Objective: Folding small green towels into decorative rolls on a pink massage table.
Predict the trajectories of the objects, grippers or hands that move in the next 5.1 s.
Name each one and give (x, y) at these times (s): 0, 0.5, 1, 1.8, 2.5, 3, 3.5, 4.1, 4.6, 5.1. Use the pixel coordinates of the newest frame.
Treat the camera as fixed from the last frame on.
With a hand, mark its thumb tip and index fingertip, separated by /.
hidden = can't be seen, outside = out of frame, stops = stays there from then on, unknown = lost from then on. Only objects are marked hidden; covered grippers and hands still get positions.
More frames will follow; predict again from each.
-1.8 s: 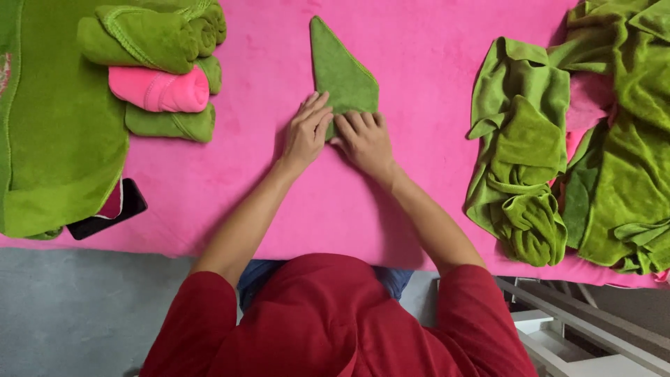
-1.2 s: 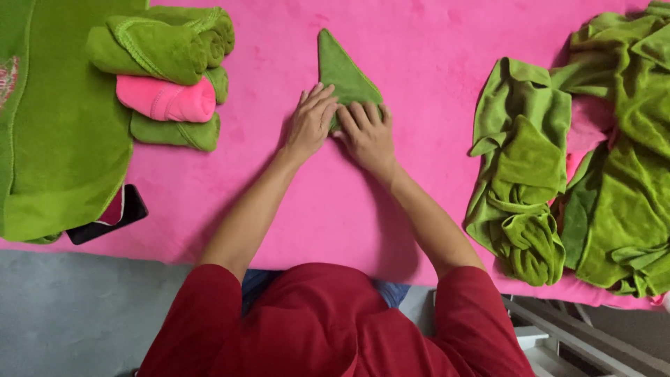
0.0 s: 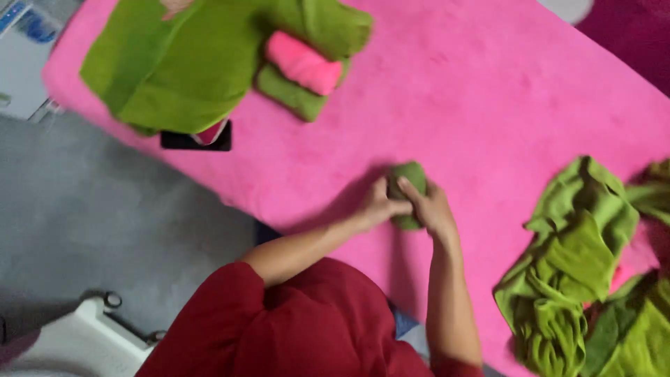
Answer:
small darker green towel: (407, 195) (373, 224) (361, 211) (378, 216) (365, 206) stops
left hand: (413, 209)/(406, 185) (387, 241)/(392, 220) (367, 222)/(379, 206) (374, 228)/(386, 217) (360, 233)/(362, 222) (367, 229)/(363, 221) (373, 230)/(362, 215) (368, 206)/(372, 206) (368, 203)/(372, 204) (366, 232)/(362, 217)
right hand: (398, 181)/(406, 180) (412, 219)/(419, 203) (382, 235)/(381, 226) (384, 238)/(380, 233) (376, 228)/(371, 226) (373, 222)/(376, 220) (354, 224)/(363, 222) (356, 235)/(353, 228) (346, 231)/(348, 223) (361, 232)/(372, 219)

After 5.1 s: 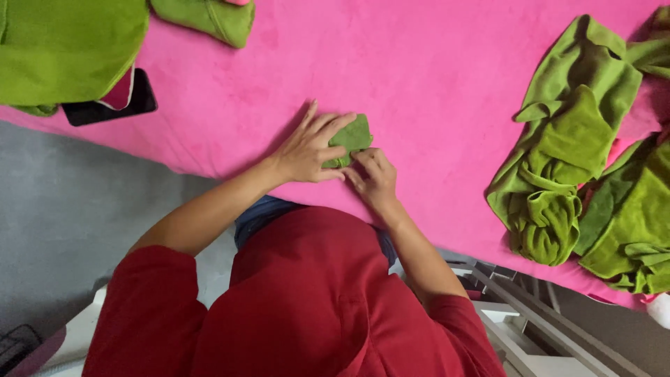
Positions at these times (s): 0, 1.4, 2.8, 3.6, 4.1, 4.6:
small darker green towel: (341, 139) (342, 125) (357, 123) (351, 128) (362, 129) (360, 119)
left hand: (347, 167)/(340, 152) (351, 144)/(340, 99) (335, 147)/(354, 102) (326, 152)/(347, 106) (339, 155)/(358, 106) (331, 139)/(351, 100)
right hand: (341, 168)/(352, 152) (364, 126)/(359, 95) (347, 146)/(364, 101) (341, 158)/(355, 102) (360, 161)/(369, 105) (352, 144)/(363, 108)

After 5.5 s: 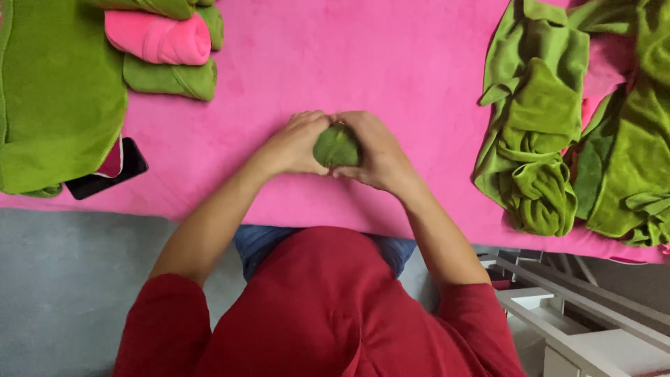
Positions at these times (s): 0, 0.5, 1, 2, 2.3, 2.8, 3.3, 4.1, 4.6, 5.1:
small darker green towel: (336, 147) (342, 160) (334, 162) (175, 118) (168, 113) (175, 116) stops
small olive green towel: (540, 150) (540, 150) (540, 150) (540, 150) (540, 150) (540, 150) (540, 141) (393, 168) (376, 145) (369, 143)
left hand: (327, 181)/(339, 120) (337, 183)/(336, 134) (333, 172)/(339, 133) (209, 142)/(172, 97) (211, 136)/(180, 104) (261, 159)/(241, 149) (308, 173)/(300, 171) (351, 199)/(358, 174) (336, 172)/(326, 174) (315, 167)/(297, 160)
right hand: (335, 184)/(340, 118) (322, 177)/(346, 131) (322, 170)/(338, 131) (389, 166)/(397, 158) (390, 166)/(396, 158) (553, 152)/(560, 152) (530, 165)/(541, 157) (370, 209)/(377, 206) (377, 176)/(387, 167) (372, 154)/(386, 141)

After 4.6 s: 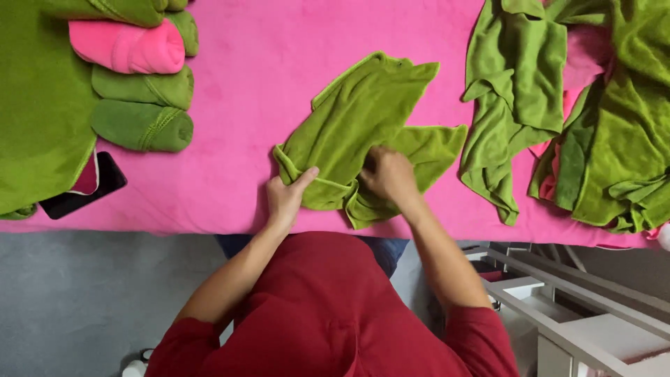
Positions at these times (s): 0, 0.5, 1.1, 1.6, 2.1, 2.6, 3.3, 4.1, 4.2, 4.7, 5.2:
small olive green towel: (356, 141) (349, 140) (334, 134) (391, 51) (343, 148) (336, 148) (338, 166) (332, 162) (333, 163) (383, 107) (382, 136)
left hand: (317, 172)/(307, 173) (295, 167)/(276, 161) (241, 135)/(249, 114) outside (260, 210)/(267, 202) (278, 48)/(263, 42) (257, 197)/(264, 186) (272, 99)/(268, 92) (270, 95)/(266, 88) (234, 32)/(216, 36) (191, 48)/(160, 39)
right hand: (359, 173)/(369, 163) (353, 150)/(366, 136) (441, 119)/(426, 115) unknown

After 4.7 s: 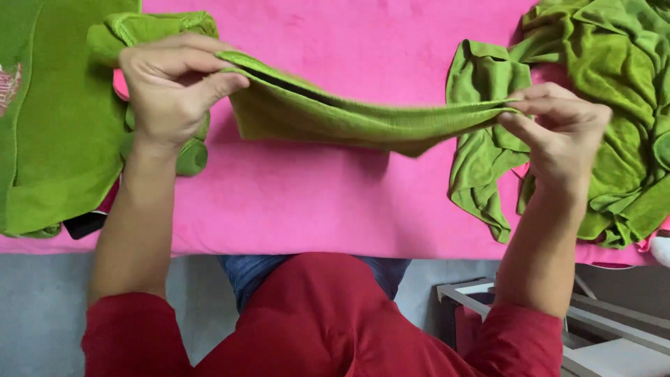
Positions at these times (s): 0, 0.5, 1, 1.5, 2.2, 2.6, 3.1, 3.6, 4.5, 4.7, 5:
small olive green towel: (361, 124) (358, 140) (368, 56) (343, 114) (344, 116) (344, 116) (342, 124) stops
left hand: (246, 73)/(233, 76) (215, 84)/(193, 78) (252, 5)/(245, 23) (261, 189)/(282, 187) (339, 184)/(337, 148) (325, 137)/(320, 106) (278, 53)/(269, 46) (276, 48)/(269, 45) (339, 97)/(324, 66) (320, 87)/(295, 56) (328, 173)/(315, 138)
right hand: (508, 115)/(518, 111) (551, 147)/(575, 129) (547, 25)/(541, 18) (419, 195)/(414, 192) (353, 167)/(361, 141) (365, 133)/(375, 108) (400, 75)/(407, 63) (415, 52)/(418, 56) (353, 94)/(376, 67) (390, 87)/(420, 69) (367, 163)/(392, 137)

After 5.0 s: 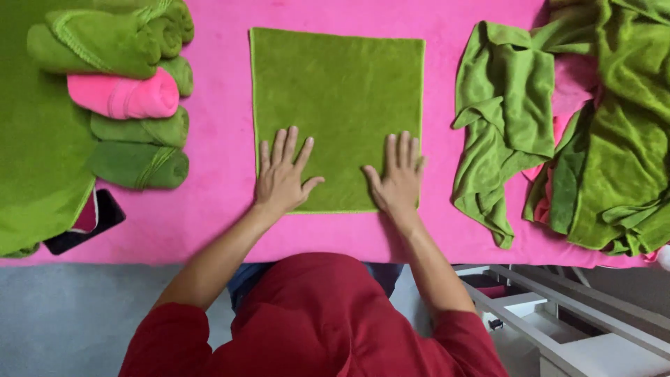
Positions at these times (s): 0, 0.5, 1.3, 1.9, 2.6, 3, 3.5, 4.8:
small olive green towel: (337, 121) (337, 121) (337, 130) (349, 110) (375, 89) (376, 88) (376, 91) (366, 97)
left hand: (322, 178)/(308, 138) (264, 202)/(257, 198) (269, 186)/(255, 180) (288, 120)/(275, 98) (270, 37)/(264, 38) (269, 34)/(263, 41) (267, 34)/(265, 40) (362, 125)/(360, 99)
right hand: (365, 166)/(394, 136) (350, 197)/(354, 187) (271, 215)/(273, 202) (354, 119)/(356, 116) (419, 54)/(425, 68) (422, 178)/(430, 188) (429, 198)/(424, 199) (379, 105)/(379, 86)

